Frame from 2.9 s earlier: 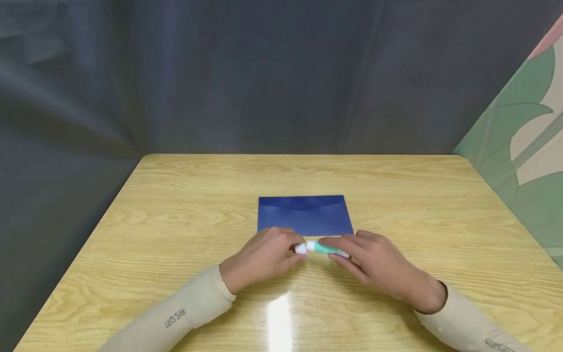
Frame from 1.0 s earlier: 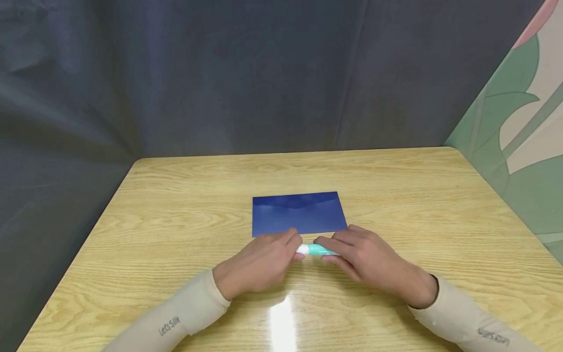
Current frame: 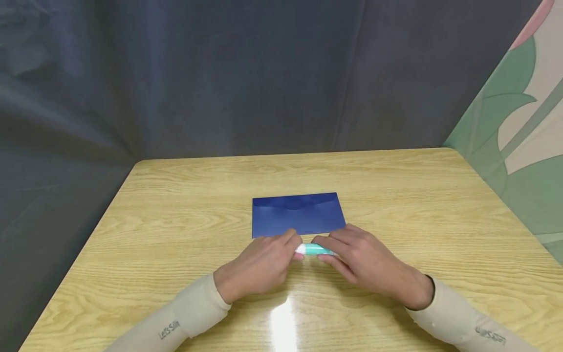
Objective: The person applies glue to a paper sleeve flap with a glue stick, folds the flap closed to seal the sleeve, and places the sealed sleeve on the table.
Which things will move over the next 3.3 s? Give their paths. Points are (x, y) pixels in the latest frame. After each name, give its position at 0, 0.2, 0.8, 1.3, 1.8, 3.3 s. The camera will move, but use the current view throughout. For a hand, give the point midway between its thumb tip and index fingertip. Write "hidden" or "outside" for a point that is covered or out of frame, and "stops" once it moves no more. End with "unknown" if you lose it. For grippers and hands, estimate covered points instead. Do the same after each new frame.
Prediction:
green and white glue stick: (318, 249) (318, 249) (317, 247) (337, 225) (358, 217) (348, 212)
white glue stick cap: (300, 249) (300, 248) (299, 242) (321, 219) (349, 207) (344, 198)
left hand: (306, 256) (306, 255) (303, 248) (288, 249) (288, 249) (290, 240)
right hand: (322, 251) (321, 250) (326, 250) (346, 230) (362, 220) (356, 218)

